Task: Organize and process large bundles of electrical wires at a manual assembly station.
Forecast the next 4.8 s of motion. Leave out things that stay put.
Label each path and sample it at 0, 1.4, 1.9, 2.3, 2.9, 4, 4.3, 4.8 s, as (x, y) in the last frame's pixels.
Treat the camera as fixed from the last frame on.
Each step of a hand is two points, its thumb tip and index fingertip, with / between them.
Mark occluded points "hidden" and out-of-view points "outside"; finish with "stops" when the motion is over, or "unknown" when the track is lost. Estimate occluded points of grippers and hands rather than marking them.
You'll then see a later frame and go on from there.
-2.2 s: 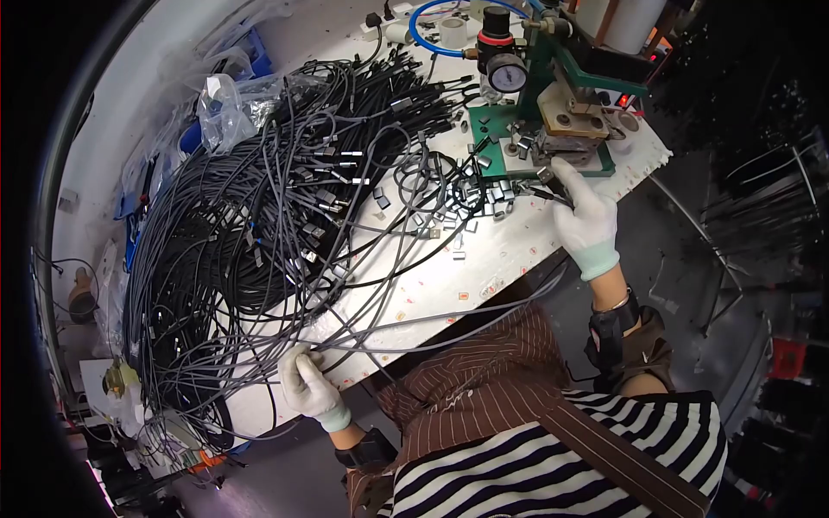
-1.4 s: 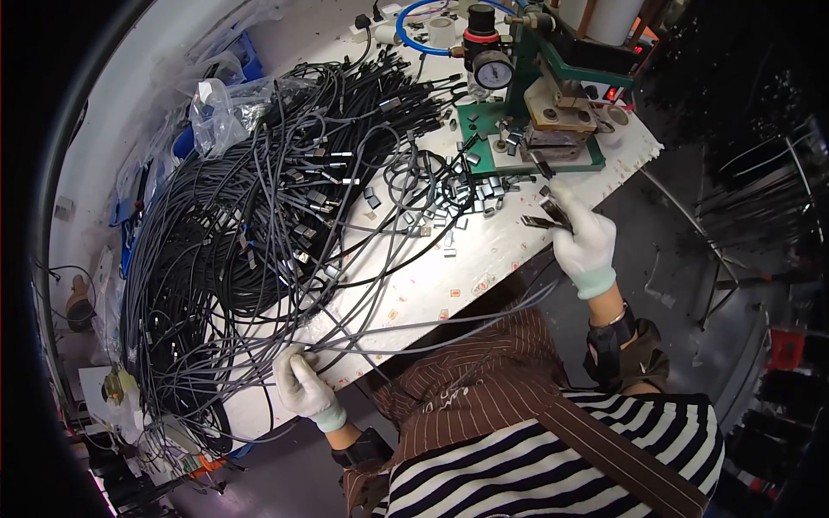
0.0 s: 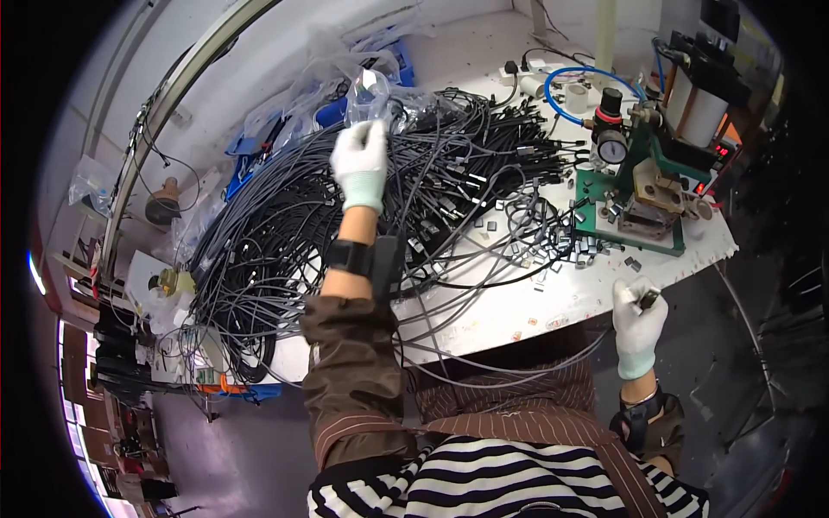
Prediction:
bunch of grey cables with connectors: (505, 376) (524, 307) (502, 323) (520, 321) (529, 325) (541, 324) (531, 325) (506, 324)
left hand: (381, 123)/(375, 126) (519, 211)/(518, 204) (511, 273)/(494, 279) (509, 281)/(492, 285) (512, 264)/(506, 271) (454, 330)/(460, 336) (453, 327)/(459, 330) (465, 332)/(464, 335)
right hand: (618, 276)/(620, 298) (535, 240)/(534, 233) (536, 302)/(528, 287) (559, 299)/(548, 286) (564, 308)/(563, 306) (634, 248)/(638, 236) (635, 243)/(641, 230) (653, 234)/(663, 221)

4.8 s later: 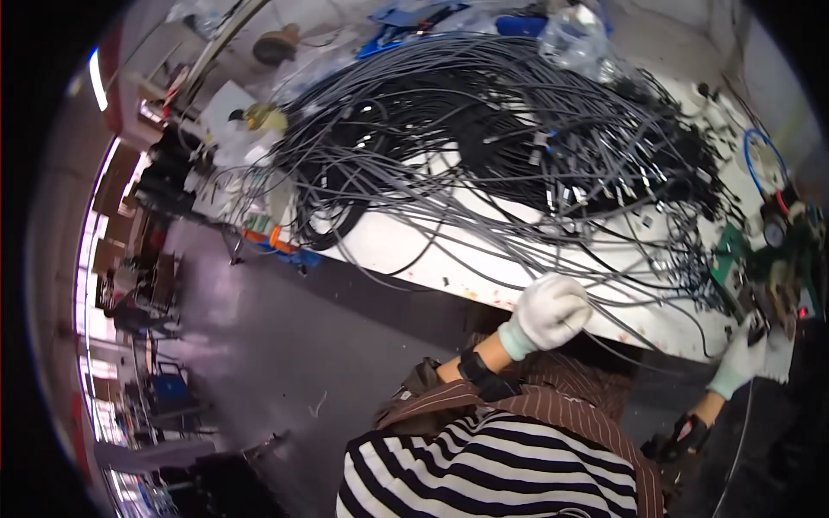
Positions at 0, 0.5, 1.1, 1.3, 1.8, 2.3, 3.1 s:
left hand: (584, 307)/(582, 310) (591, 311)/(583, 312) (592, 314)/(582, 314) (592, 314)/(585, 314) (592, 315)/(587, 313) (592, 313)/(584, 313) (591, 324)/(590, 316)

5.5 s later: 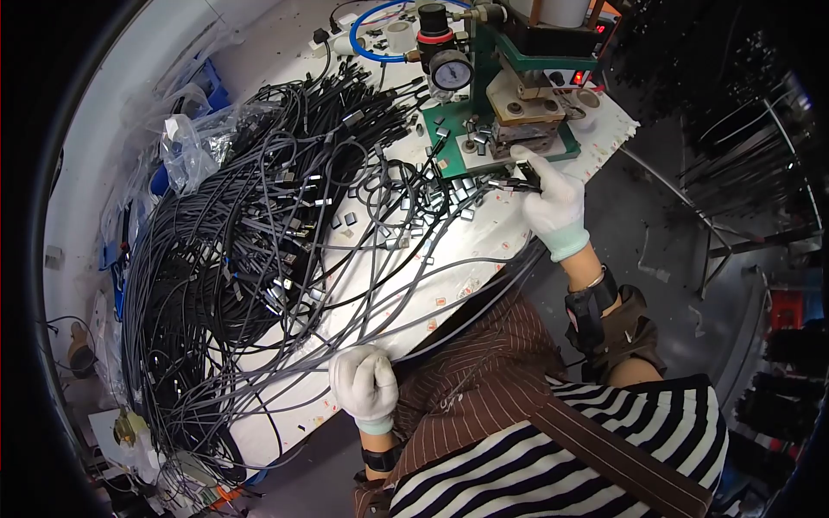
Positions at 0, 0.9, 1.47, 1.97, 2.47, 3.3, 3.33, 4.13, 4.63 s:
bunch of grey cables with connectors: (453, 311) (477, 326) (472, 343) (427, 415) (352, 366) (278, 384) (277, 383) (256, 403) (207, 405)
right hand: (539, 189)/(519, 148) (540, 202)/(536, 167) (467, 182)/(445, 155) (353, 380)/(289, 362) (484, 215)/(466, 166) (461, 216)/(453, 233) (454, 211)/(447, 228) (365, 110)/(366, 110) (316, 158)/(309, 135)

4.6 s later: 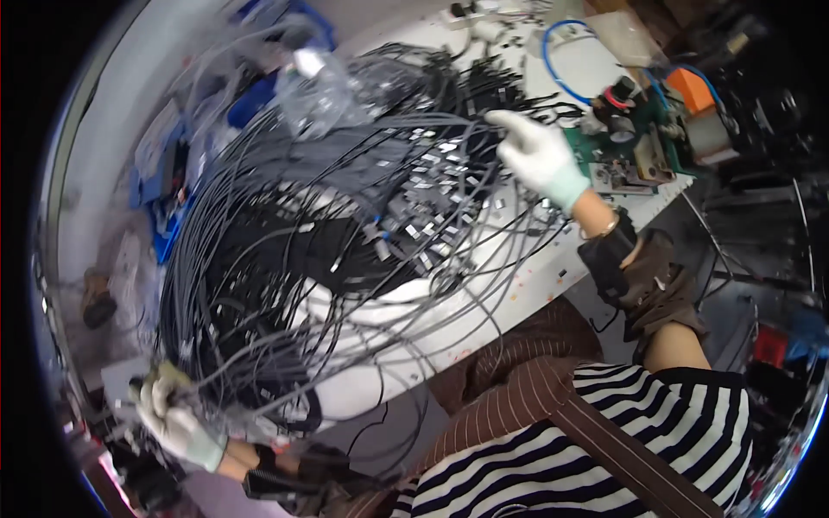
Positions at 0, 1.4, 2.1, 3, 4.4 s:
bunch of grey cables with connectors: (317, 356) (319, 159) (330, 199) (317, 212) (331, 206)
clear plastic bag of connectors: (321, 96) (335, 82) (344, 104) (340, 86) (340, 86)
blue and black wire cutters: (380, 228) (377, 72) (454, 72) (388, 149) (352, 138)
left hand: (148, 384)/(142, 373) (320, 88)/(315, 103) (324, 132)/(326, 146) (299, 144)/(307, 149) (304, 124)/(314, 136)
right hand: (504, 153)/(493, 126) (368, 86)/(393, 72) (436, 87)/(450, 90) (413, 197)/(404, 171) (369, 171)/(362, 169)

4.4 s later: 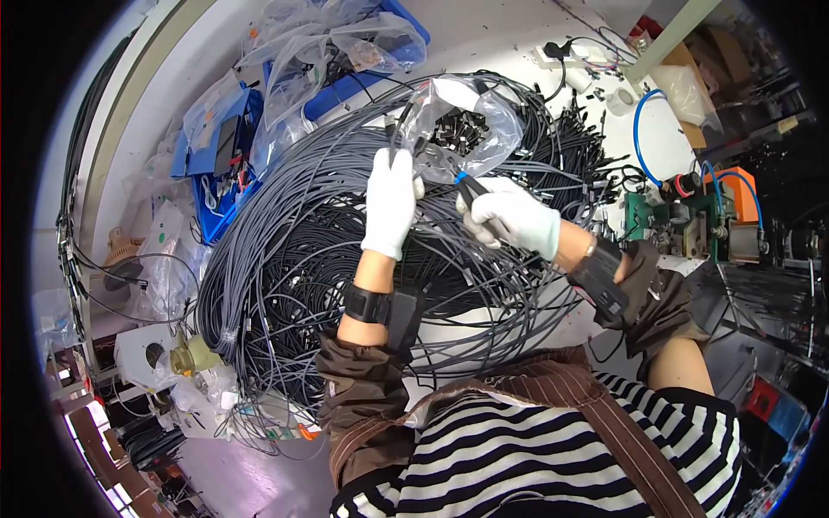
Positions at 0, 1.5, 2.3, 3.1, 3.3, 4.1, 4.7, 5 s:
blue and black wire cutters: (466, 185) (478, 192) (483, 193) (484, 193) (487, 187) (485, 183) (485, 186) (471, 179)
left hand: (409, 152)/(414, 163) (417, 166)/(414, 170) (444, 190)/(441, 172) (435, 199)/(436, 173) (438, 189)/(439, 166) (432, 177)/(421, 167) (431, 184)/(422, 172) (424, 174)/(412, 166)
right hand: (474, 216)/(463, 210) (487, 223)/(480, 212) (491, 228)/(475, 211) (488, 226)/(475, 177) (491, 208)/(476, 175) (494, 218)/(477, 197) (492, 214)/(481, 205) (475, 211)/(467, 206)

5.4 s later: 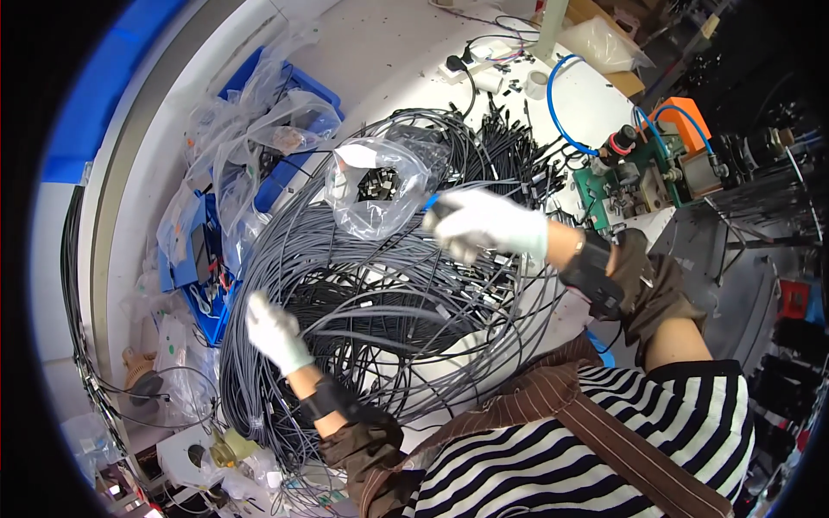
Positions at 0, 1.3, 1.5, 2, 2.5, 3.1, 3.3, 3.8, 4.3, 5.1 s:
bunch of grey cables with connectors: (369, 315) (352, 310) (352, 310) (352, 310) (352, 310) (352, 310) (352, 310) hidden hidden hidden
blue and black wire cutters: (437, 206) hidden hidden hidden hidden (491, 184) hidden hidden hidden hidden
left hand: (261, 288)/(269, 286) (267, 361)/(246, 375) (276, 375)/(256, 383) (319, 427)/(303, 432) (327, 447)/(313, 448) (353, 476)/(344, 471) (396, 490)/(386, 488) outside outside outside
right hand: (443, 218)/(443, 219) (433, 132)/(426, 129) (436, 121)/(433, 120) (431, 120)/(435, 113) (349, 200)/(359, 178) (607, 267)/(601, 264) (566, 308)/(560, 303) (507, 368)/(501, 364) outside outside

